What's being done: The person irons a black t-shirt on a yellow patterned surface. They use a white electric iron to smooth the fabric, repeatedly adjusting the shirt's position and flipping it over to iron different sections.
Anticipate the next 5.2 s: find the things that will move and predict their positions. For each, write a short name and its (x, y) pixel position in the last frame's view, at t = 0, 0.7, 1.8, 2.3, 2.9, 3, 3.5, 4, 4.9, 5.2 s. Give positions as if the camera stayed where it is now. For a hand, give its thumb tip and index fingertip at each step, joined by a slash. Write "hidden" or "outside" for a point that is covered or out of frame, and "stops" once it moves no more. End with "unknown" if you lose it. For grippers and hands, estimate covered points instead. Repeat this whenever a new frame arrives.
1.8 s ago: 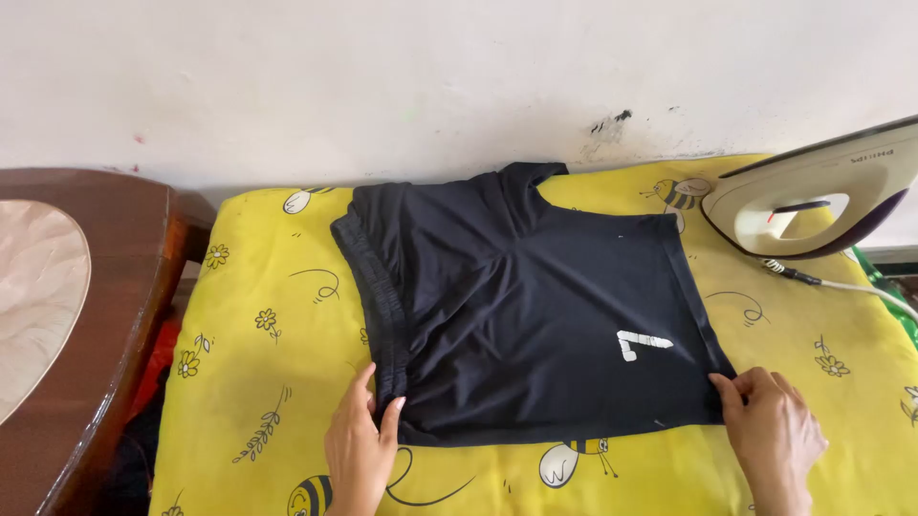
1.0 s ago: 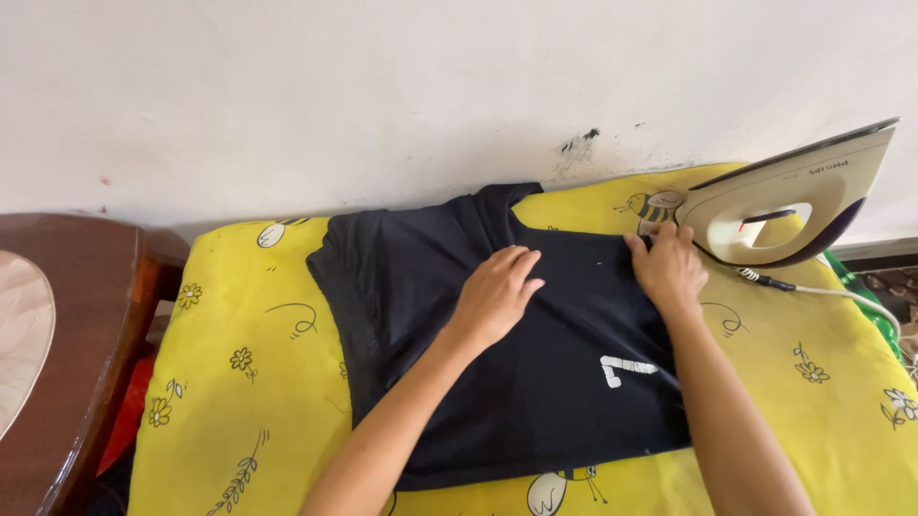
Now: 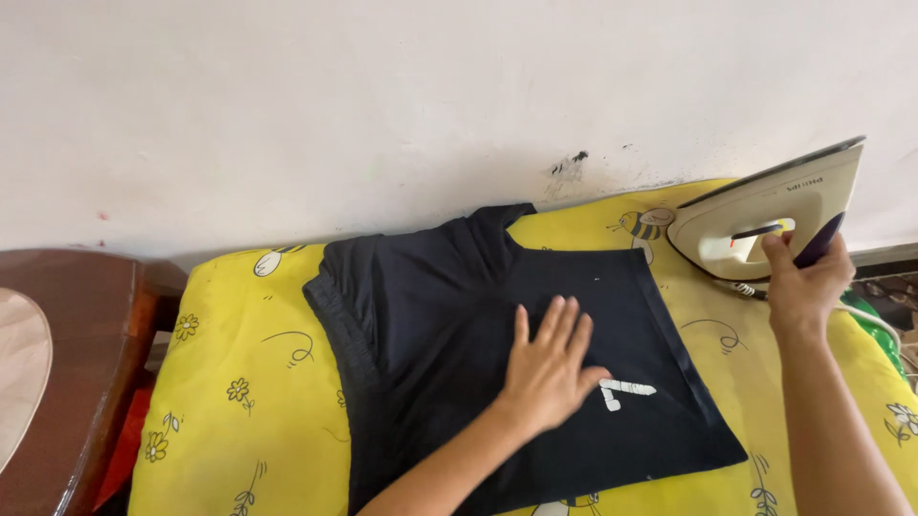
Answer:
white and purple electric iron: (763, 226) (616, 290) (672, 296) (623, 362) (761, 435) (756, 440) (540, 436) (565, 448) (524, 399) (563, 405)
left hand: (612, 371)/(589, 315) outside/(647, 455) outside/(650, 462) (471, 460)/(446, 402) (464, 463)/(436, 404) (459, 464)/(432, 409) (379, 471)/(354, 431) (372, 467)/(349, 431) outside (377, 387)/(350, 374)
right hand: (767, 238)/(788, 232) (569, 260)/(607, 251) (626, 264)/(675, 257) (569, 350)/(607, 329) (700, 422)/(754, 405) (706, 446)/(752, 424) (490, 466)/(508, 426) (514, 463)/(545, 431) (479, 426)/(494, 387) (515, 426)/(532, 388)

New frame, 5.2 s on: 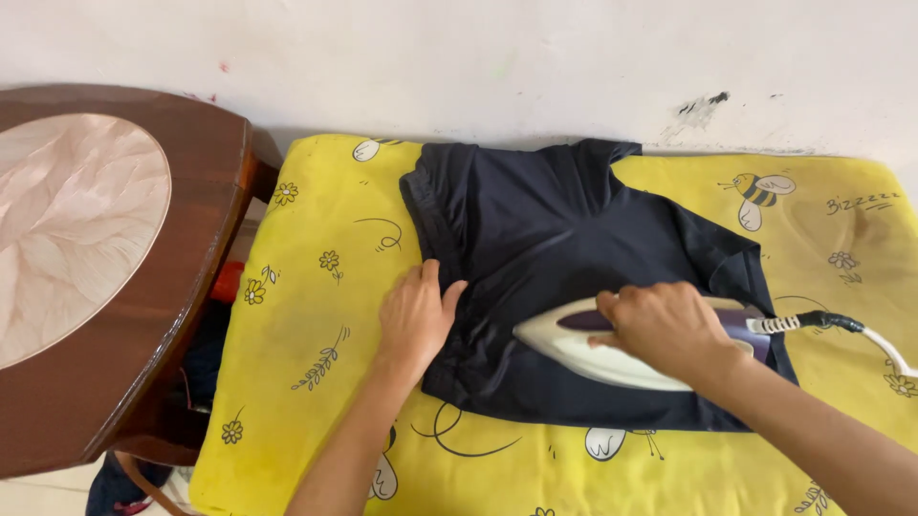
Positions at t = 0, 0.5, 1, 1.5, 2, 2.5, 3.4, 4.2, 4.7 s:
white and purple electric iron: (643, 340) (617, 296) (561, 291) (689, 427) (572, 361) (593, 408) (739, 321) (741, 396) (725, 432)
left hand: (463, 285)/(435, 268) (448, 274)/(439, 236) (445, 276)/(436, 236) (455, 278)/(430, 238) (451, 272)/(423, 237) (464, 302)/(468, 273) (540, 378)/(536, 320) (532, 385)/(535, 322) (531, 385)/(536, 324)
right hand: (593, 347)/(615, 317) (571, 302)/(596, 273) (508, 285)/(537, 263) (635, 404)/(678, 391) (523, 363)/(547, 335) (539, 423)/(567, 394) (690, 283)/(743, 275) (693, 381)/(746, 369) (674, 439)/(717, 417)

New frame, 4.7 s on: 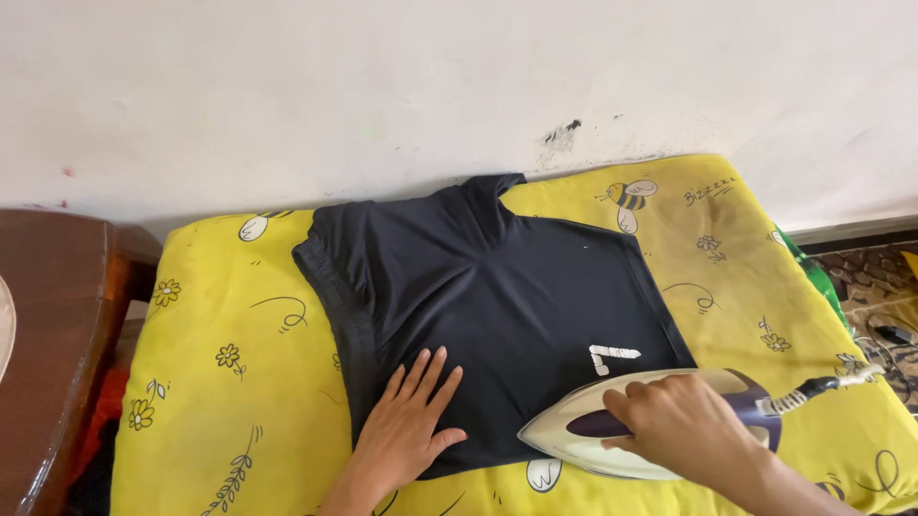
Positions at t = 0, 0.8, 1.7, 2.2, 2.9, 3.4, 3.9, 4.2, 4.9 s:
black garment with white number 7: (488, 333) (499, 333) (478, 400) (458, 433) (455, 449) (526, 431) (528, 440) (511, 443) (481, 388)
white and purple electric iron: (653, 426) (747, 266) stops
left hand: (467, 431)/(459, 368) (356, 457)/(385, 445) unknown
right hand: (608, 447)/(638, 416) (660, 310)/(689, 274) (666, 435)/(635, 424) (566, 354)/(564, 327) (554, 347)/(555, 320) (748, 395)/(749, 394) (612, 297)/(617, 292) (604, 252)/(618, 260) (557, 199)/(574, 200)

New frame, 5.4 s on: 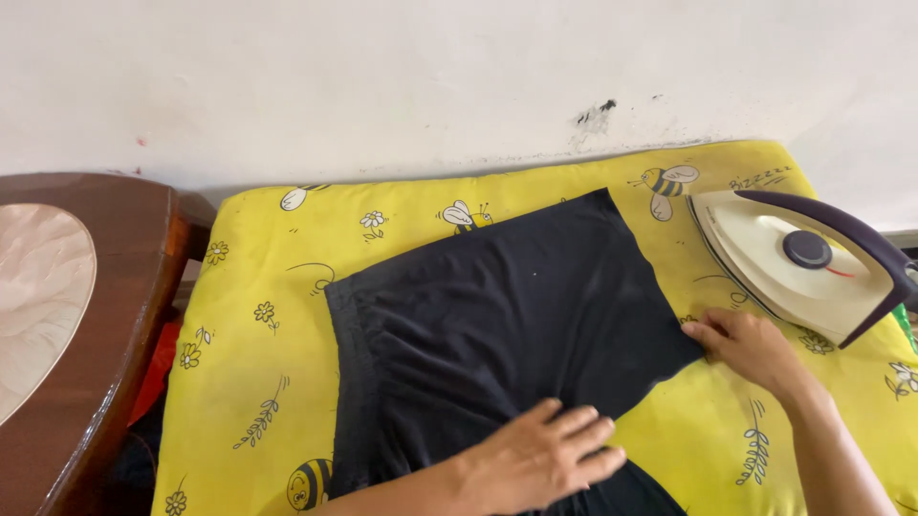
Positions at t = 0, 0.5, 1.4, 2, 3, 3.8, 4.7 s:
black garment with white number 7: (502, 373) (497, 364) (526, 344) (510, 352) (493, 360) (502, 361) (495, 358)
left hand: (584, 470)/(614, 447) outside (604, 159)/(593, 169) (455, 239)/(431, 239) (357, 282)/(339, 271) (442, 397)/(414, 347) (554, 417)/(543, 385)
right hand: (681, 324)/(706, 347) (692, 343)/(718, 362) (699, 333)/(700, 329) (674, 303)/(683, 290) (593, 184)/(613, 180) (664, 314)/(705, 327) (708, 323)/(723, 338)

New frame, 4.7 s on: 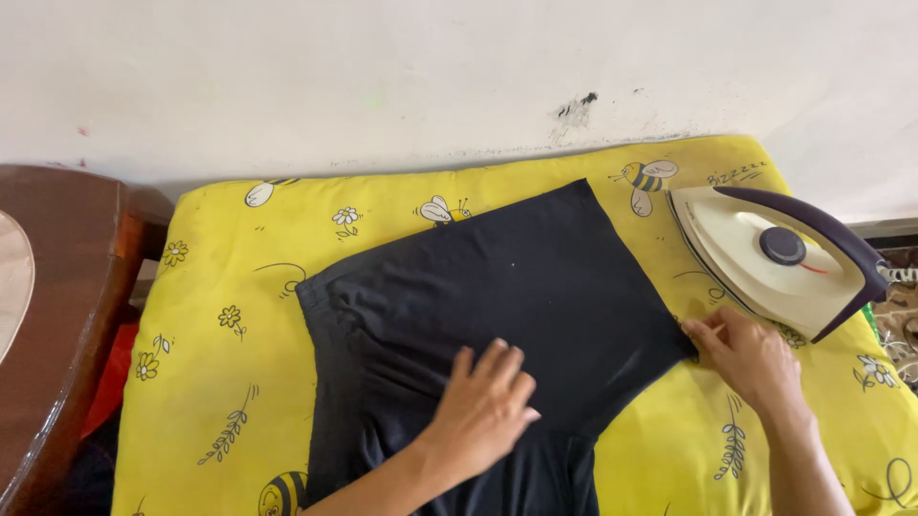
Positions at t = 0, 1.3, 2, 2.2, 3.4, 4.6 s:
black garment with white number 7: (473, 358) (480, 377) (470, 367) (474, 367) (483, 371) (474, 363)
white and purple electric iron: (772, 258) (653, 290) (649, 370) (627, 326) (514, 269) (568, 356)
left hand: (534, 418)/(522, 385) (517, 247)/(502, 219) (515, 247)/(500, 217) (542, 239)/(528, 208) (334, 277)/(305, 264) (332, 274)/(316, 281)
right hand: (686, 319)/(699, 333) (643, 248)/(647, 210) (632, 321)/(619, 281) (619, 279)/(607, 245) (475, 253)/(486, 227) (515, 359)/(551, 328)

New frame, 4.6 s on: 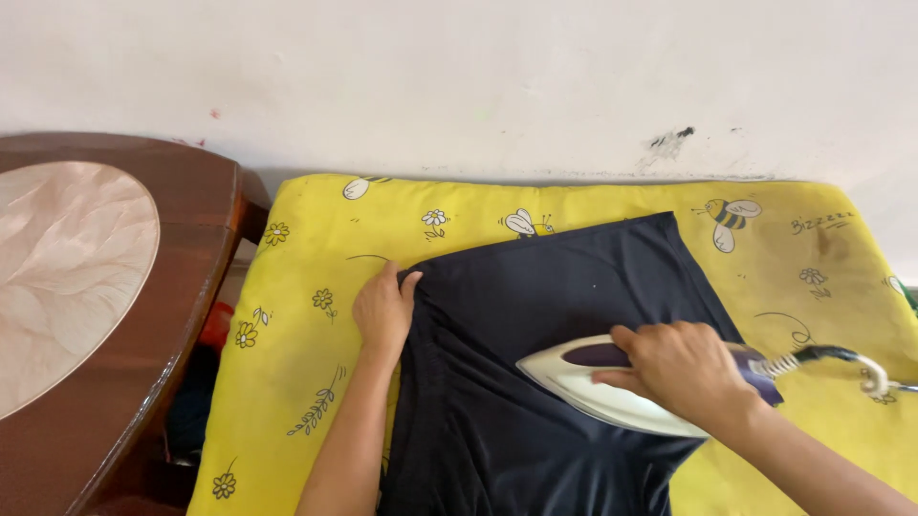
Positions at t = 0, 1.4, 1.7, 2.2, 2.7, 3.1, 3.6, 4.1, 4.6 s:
black garment with white number 7: (545, 376) (548, 401) (548, 393) (557, 395) (568, 408) (562, 401) (563, 403) (560, 407) (557, 399)
white and purple electric iron: (648, 380) (734, 434) (704, 442) (736, 471) (564, 361) (669, 410) (564, 392) (689, 415) (536, 295)
left hand: (417, 273)/(399, 277) (663, 512)/(661, 514) (666, 515)/(664, 515) outside (447, 390)/(418, 387) (427, 392)/(410, 418) (414, 395)/(396, 419) (490, 432)/(481, 403) (555, 506)/(539, 444)
right hand: (599, 375)/(637, 349) (676, 406)/(735, 396) (642, 412)/(701, 405) (671, 445)/(731, 439) (510, 362)/(546, 342) (613, 403)/(658, 382) (513, 405)/(545, 377) (629, 400)/(677, 381) (492, 290)/(528, 271)

